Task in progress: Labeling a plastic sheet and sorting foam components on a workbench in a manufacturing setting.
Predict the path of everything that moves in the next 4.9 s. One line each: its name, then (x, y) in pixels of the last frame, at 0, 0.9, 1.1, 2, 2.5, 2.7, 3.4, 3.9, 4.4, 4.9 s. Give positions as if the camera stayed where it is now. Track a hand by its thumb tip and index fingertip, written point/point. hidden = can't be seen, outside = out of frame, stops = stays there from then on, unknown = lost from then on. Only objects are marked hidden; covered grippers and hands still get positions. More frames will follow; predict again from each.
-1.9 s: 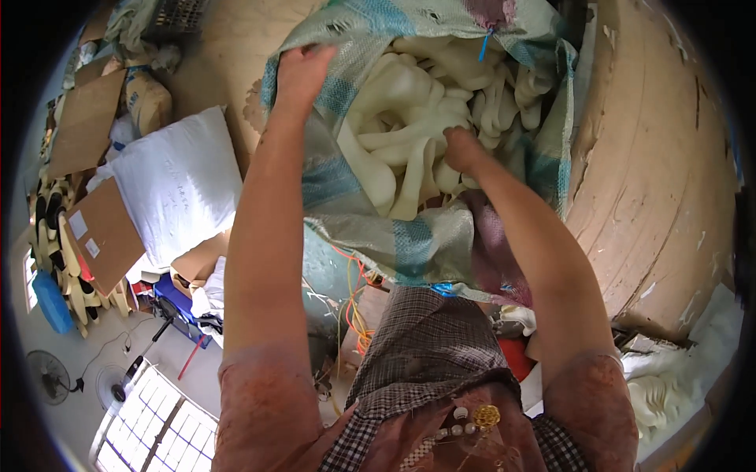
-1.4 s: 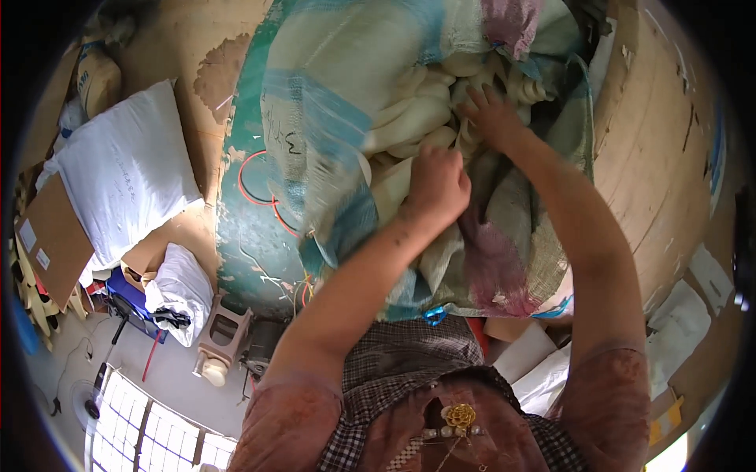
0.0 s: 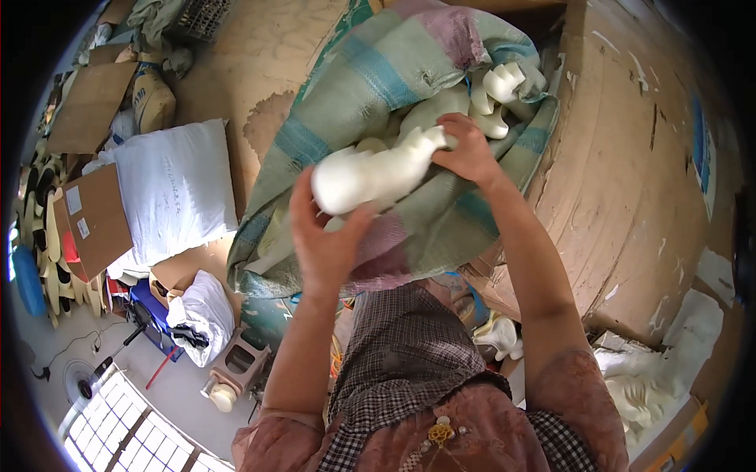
green striped woven sack: (378, 130) (378, 130) (378, 130) (378, 130) (378, 130) (378, 130) (378, 130) (404, 118) (385, 109) (396, 87)
long stack of foam saddle pads: (378, 171) hidden outside (583, 444) stops
cream foam saddle pad: hidden hidden hidden (594, 451) (588, 437) outside hidden hidden hidden hidden
cream foam saddle pad: (502, 83) (502, 83) (502, 83) (502, 83) (502, 83) (502, 83) (502, 83) (502, 83) (439, 183) (568, 241)
right hand: (439, 151)/(438, 130) outside outside (549, 460)/(550, 449) (572, 441)/(574, 436) outside (524, 462)/(531, 469) (470, 185)/(472, 168) (450, 184)/(436, 175) (532, 245)/(527, 235)

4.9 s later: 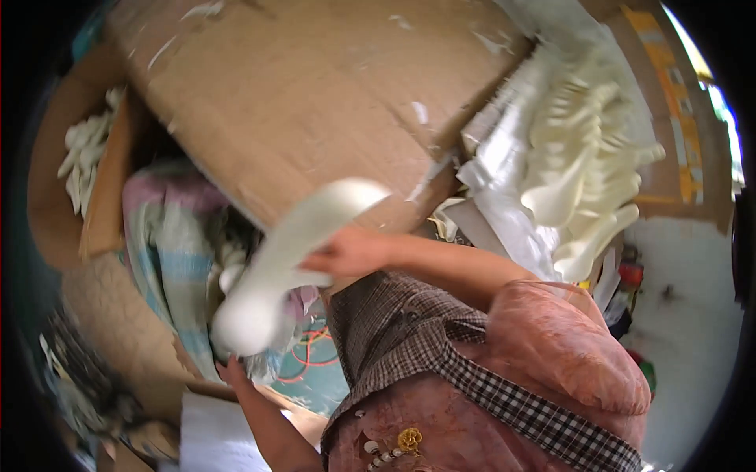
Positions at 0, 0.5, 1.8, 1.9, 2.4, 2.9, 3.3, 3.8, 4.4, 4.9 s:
green striped woven sack: (183, 265) (205, 283) (270, 272) stops
metal spray gun: hidden hidden (575, 236) (573, 234) (616, 342) (613, 386) (598, 395) (602, 385) (629, 360) (627, 356)
cream foam saddle pad: (283, 265) (573, 257) (579, 256) (584, 259) (596, 220) (576, 248) (561, 200) (577, 238) (564, 235) (570, 233)
left hand: (231, 354)/(215, 355) (217, 329)/(205, 326) (560, 259)/(566, 244) (564, 260)/(569, 245) (576, 221)/(582, 195) (562, 240)/(568, 221) (546, 199)/(550, 182) (563, 235)/(564, 225) (548, 228)/(555, 207) (557, 227)/(563, 211)
right hand: (304, 268)/(298, 262) (582, 264)/(579, 255) (569, 248)/(578, 237) (570, 247)/(580, 235) (615, 347)/(617, 331) (603, 395)/(617, 378) (589, 402)/(603, 383) (595, 392)/(603, 376) (621, 366)/(635, 352) (621, 358)/(631, 347)

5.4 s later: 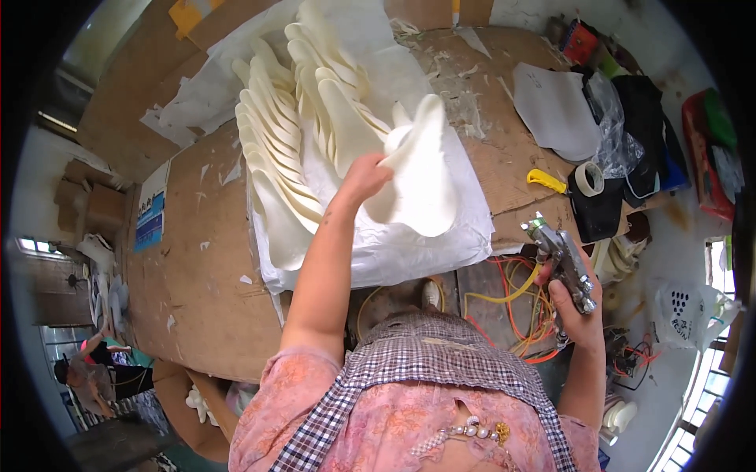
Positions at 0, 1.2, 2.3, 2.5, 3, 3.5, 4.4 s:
metal spray gun: (563, 260) (536, 225) (483, 176) (388, 219) (381, 339) (377, 349) (495, 292)
cream foam saddle pad: (419, 171) (272, 202) (334, 228) (181, 337) hidden hidden hidden
cream foam saddle pad: hidden hidden hidden (312, 211) (312, 211) (273, 224) (318, 212)
left hand: (388, 176)/(390, 169) (271, 228)/(268, 213) (309, 247)/(304, 238) (182, 356)/(188, 356) (268, 261)/(261, 250) (265, 256)/(255, 252) (303, 229)/(287, 214)
right hand: (551, 284)/(562, 239) (515, 263)/(525, 207) (497, 206)/(477, 190) (394, 245)/(383, 216) (374, 359)/(374, 315) (371, 369)/(377, 324) (459, 324)/(486, 267)

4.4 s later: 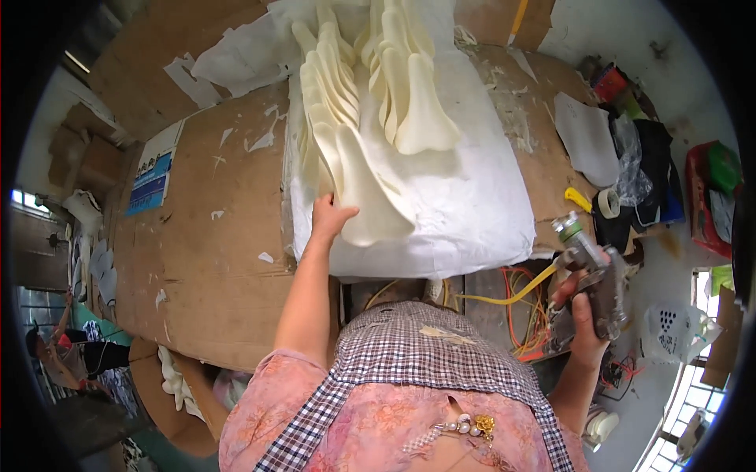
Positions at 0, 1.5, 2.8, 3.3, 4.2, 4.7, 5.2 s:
metal spray gun: (597, 271) (571, 226) (438, 220) (440, 250) (470, 269) (483, 248) (549, 234)
cream foam saddle pad: (366, 195) (437, 117) (100, 415) hidden hidden hidden hidden
cream foam saddle pad: hidden hidden (283, 236) (245, 219) (293, 203) (250, 209) (314, 152)
left hand: (350, 210)/(331, 191) (425, 132)/(412, 114) (113, 414)/(122, 422) (296, 220)/(273, 217) (318, 219)/(312, 202) (270, 225)/(265, 209) (322, 167)/(308, 154)
right hand: (571, 297)/(585, 254) (560, 247)/(563, 212) (432, 244)/(418, 211) (437, 277)/(434, 233) (455, 307)/(460, 250) (458, 283)/(472, 228) (528, 261)/(550, 210)

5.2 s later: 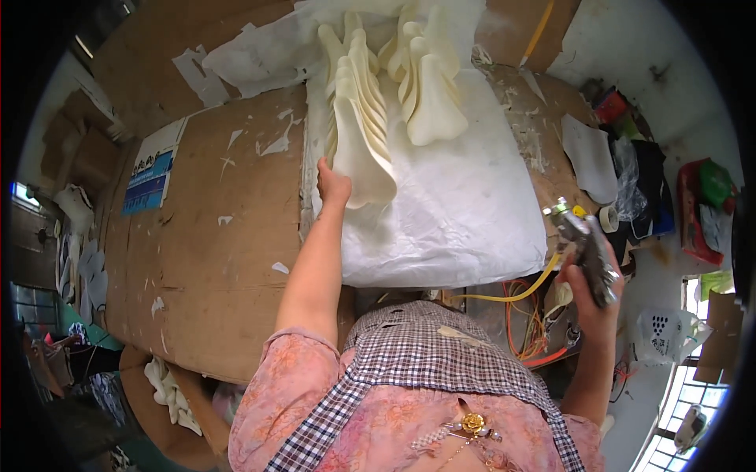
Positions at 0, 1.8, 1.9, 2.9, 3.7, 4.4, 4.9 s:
metal spray gun: (587, 250) (592, 184) (588, 182) (528, 159) (576, 144) (614, 191) (623, 183)
cream foam saddle pad: (360, 159) (454, 84) (449, 87) hidden hidden hidden hidden
cream foam saddle pad: hidden hidden hidden hidden (410, 6) (445, 123) (396, 110)
left hand: (346, 175)/(330, 160) (427, 131)/(414, 123) (434, 129)/(419, 122) (189, 178)/(178, 187) (392, 12)/(382, 9) (422, 123)/(421, 120) (365, 113)/(369, 105)
right hand: (571, 272)/(587, 229) (585, 200)/(582, 175) (583, 197)/(581, 174) (527, 178)/(519, 151) (571, 159)/(568, 134) (612, 211)/(605, 183) (618, 190)/(614, 172)

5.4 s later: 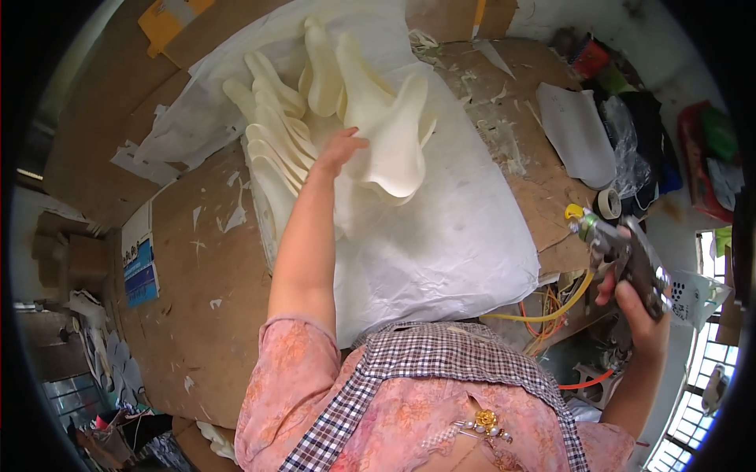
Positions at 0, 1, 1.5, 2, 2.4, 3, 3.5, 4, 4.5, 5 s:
metal spray gun: (626, 260) (571, 173) (545, 165) (551, 210) (594, 175) (561, 149) (536, 171) (510, 134) (512, 154) (492, 165)
cream foam saddle pad: (396, 142) (268, 182) (263, 136) (270, 102) (384, 140) (409, 81) (369, 68) (300, 79) (393, 101) (151, 232)
left hand: (363, 143)/(361, 135) (250, 222)/(247, 197) (250, 173)/(251, 154) (254, 136)/(261, 115) (353, 153)/(355, 141) (376, 95)/(377, 79) (333, 98)/(322, 79) (272, 114)/(266, 96) (359, 105)/(362, 84) (173, 294)/(131, 291)
right hand: (620, 287)/(623, 233) (566, 210)/(563, 150) (530, 186)/(532, 142) (544, 235)/(538, 182) (592, 195)/(591, 156) (561, 168)/(554, 138) (535, 184)/(528, 155) (503, 147)/(495, 123) (507, 168)/(503, 152) (494, 179)/(487, 174)

